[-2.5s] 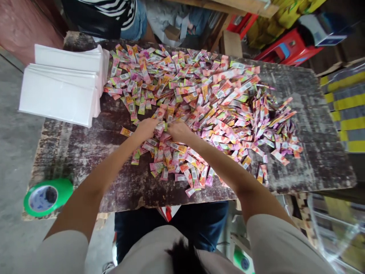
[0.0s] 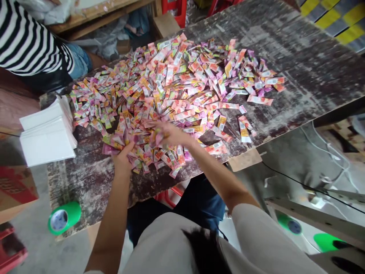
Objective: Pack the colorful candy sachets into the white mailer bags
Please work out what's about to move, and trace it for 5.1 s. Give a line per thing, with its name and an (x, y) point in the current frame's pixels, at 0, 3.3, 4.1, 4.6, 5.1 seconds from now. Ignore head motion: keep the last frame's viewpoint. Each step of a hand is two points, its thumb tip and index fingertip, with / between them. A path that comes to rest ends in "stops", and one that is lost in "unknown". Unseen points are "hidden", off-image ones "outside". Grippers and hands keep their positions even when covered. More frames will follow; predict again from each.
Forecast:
handful of colorful candy sachets: hidden (139, 186) (152, 178) (149, 182) (135, 203)
white mailer bag: (47, 145) (47, 145) (46, 147) (115, 173) hidden
right hand: (156, 139)/(153, 132) (134, 217)/(132, 195) (147, 187)/(147, 177) (152, 188)/(146, 171) (138, 201)/(133, 191)

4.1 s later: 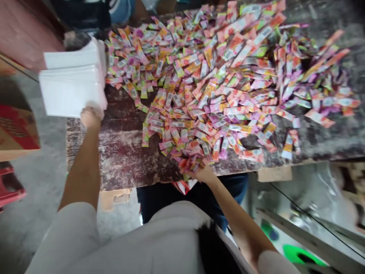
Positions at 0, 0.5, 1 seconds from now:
handful of colorful candy sachets: (191, 164) (184, 167) (163, 183)
white mailer bag: (71, 95) (144, 153) hidden
left hand: (99, 111)/(97, 109) (146, 164)/(149, 161) unknown
right hand: (184, 171)/(184, 161) (186, 174)/(183, 155) (167, 182)/(162, 170)

